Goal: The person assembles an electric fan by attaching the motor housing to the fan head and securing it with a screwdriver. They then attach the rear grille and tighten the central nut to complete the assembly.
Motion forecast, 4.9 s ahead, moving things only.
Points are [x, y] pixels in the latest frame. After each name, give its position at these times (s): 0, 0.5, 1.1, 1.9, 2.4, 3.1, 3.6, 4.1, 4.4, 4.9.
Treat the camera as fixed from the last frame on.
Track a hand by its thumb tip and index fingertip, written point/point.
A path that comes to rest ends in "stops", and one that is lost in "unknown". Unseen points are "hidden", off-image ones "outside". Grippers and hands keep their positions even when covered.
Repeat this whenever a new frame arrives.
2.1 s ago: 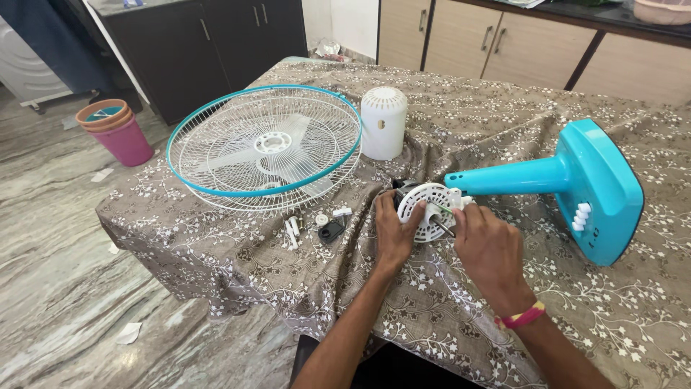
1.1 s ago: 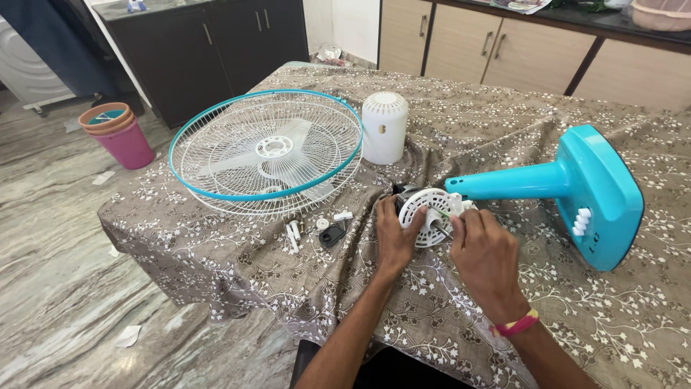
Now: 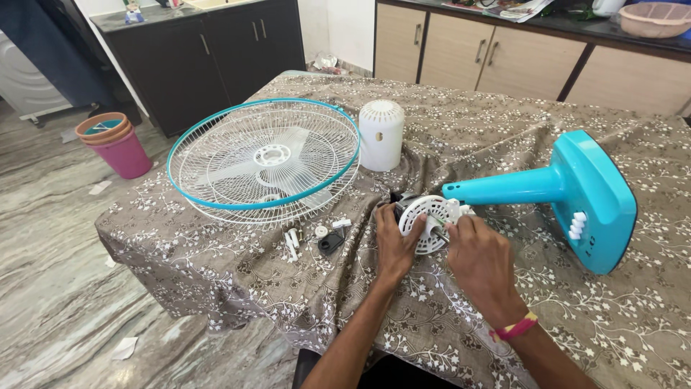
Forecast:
fan motor with round white vented cover: [428, 223] [429, 224] [430, 226] [432, 225] [424, 223] [414, 218] [413, 213] stops
green-handled screwdriver: [446, 226] [448, 227] [454, 232] [448, 226] [479, 206] [429, 224] [429, 218] stops
left hand: [427, 213]/[397, 205] [429, 216]/[397, 207] [429, 218]/[399, 207] [430, 218]/[397, 207] [418, 209]/[397, 208] [404, 205]/[388, 207] [344, 230]/[343, 218] [304, 240]/[309, 235] [332, 228]/[334, 226] [418, 232]/[413, 234]
right hand: [447, 227]/[459, 233] [449, 232]/[457, 230] [451, 233]/[462, 234] [454, 219]/[461, 235] [453, 221]/[472, 206] [429, 229]/[423, 216] [423, 222]/[424, 209] stops

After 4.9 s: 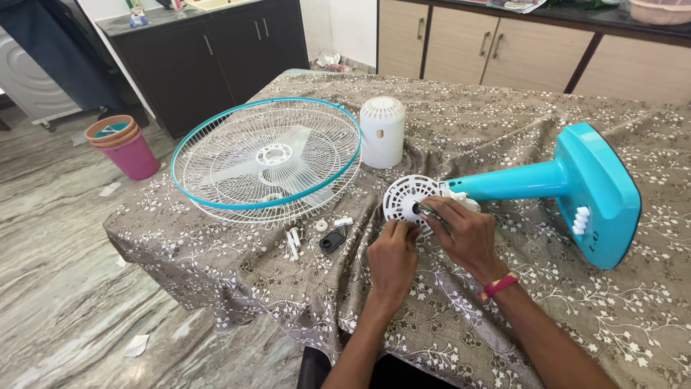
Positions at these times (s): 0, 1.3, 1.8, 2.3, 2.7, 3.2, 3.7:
left hand: [419, 227]/[413, 229] [422, 226]/[384, 200] stops

